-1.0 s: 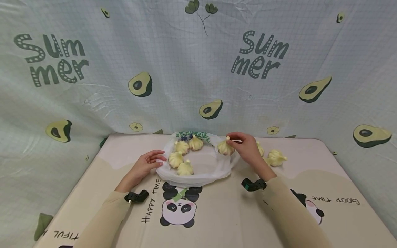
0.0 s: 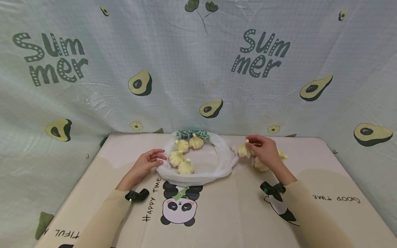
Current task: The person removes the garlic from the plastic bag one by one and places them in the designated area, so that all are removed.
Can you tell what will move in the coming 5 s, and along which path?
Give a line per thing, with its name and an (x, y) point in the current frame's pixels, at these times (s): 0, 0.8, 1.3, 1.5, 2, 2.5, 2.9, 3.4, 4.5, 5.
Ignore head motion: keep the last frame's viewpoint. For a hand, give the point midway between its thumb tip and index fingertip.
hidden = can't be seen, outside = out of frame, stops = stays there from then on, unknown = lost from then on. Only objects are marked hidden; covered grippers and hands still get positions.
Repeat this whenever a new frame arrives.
pale yellow garlic bulb: (244, 151) (247, 158) stops
right hand: (244, 141) (244, 148) (244, 148) (245, 148) (244, 146) (238, 143) (225, 143) (204, 147) (187, 164) (187, 163)

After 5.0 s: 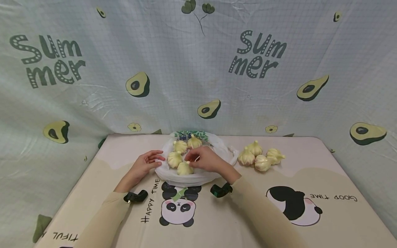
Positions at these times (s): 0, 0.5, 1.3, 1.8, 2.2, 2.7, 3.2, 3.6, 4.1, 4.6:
pale yellow garlic bulb: (185, 169) (191, 165) (209, 160) (227, 160) (239, 163) (242, 168) (242, 172) stops
right hand: (185, 164) (191, 156) (210, 150) (230, 152) (240, 155) (243, 161) (243, 164) (243, 164) (243, 162) (236, 159)

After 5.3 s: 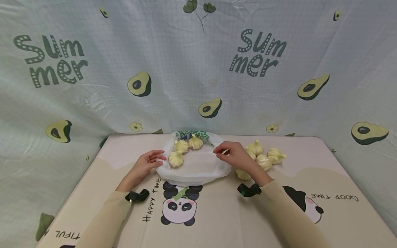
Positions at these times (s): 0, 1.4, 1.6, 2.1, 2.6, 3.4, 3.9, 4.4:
pale yellow garlic bulb: (176, 159) (176, 159) (176, 160) (176, 160) (182, 161) (195, 159) (205, 163) (217, 170)
right hand: (213, 154) (178, 154) (177, 155) (177, 156) (180, 152) (195, 149) (205, 153) (219, 160)

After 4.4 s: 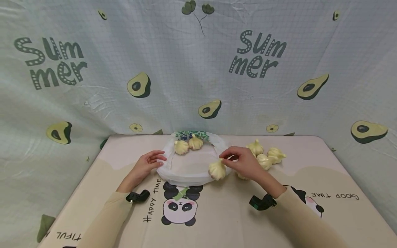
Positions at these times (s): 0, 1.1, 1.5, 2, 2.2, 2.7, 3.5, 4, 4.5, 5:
pale yellow garlic bulb: (217, 170) (245, 182) (258, 182) (261, 178) (262, 177) (262, 177) (266, 176) stops
right hand: (218, 160) (248, 173) (260, 173) (264, 170) (264, 170) (264, 170) (265, 166) (252, 158) (232, 148) (212, 141)

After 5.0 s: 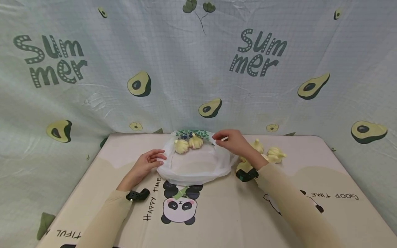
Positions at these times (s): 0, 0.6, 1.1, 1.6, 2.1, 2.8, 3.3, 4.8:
purple-tinged garlic bulb: (195, 142) (195, 142) (195, 142) (194, 144) (195, 144) (200, 146) (203, 148) (222, 159)
right hand: (212, 140) (197, 136) (191, 136) (192, 139) (192, 141) (196, 140) (199, 140) (222, 150)

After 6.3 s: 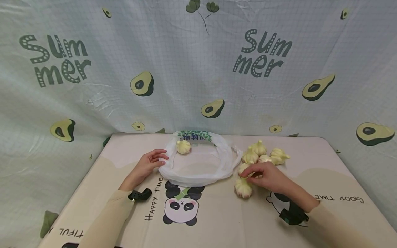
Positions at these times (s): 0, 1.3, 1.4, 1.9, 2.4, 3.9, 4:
right hand: (241, 178) (241, 180) (240, 179) (230, 168) (219, 158) (199, 147) (198, 146)

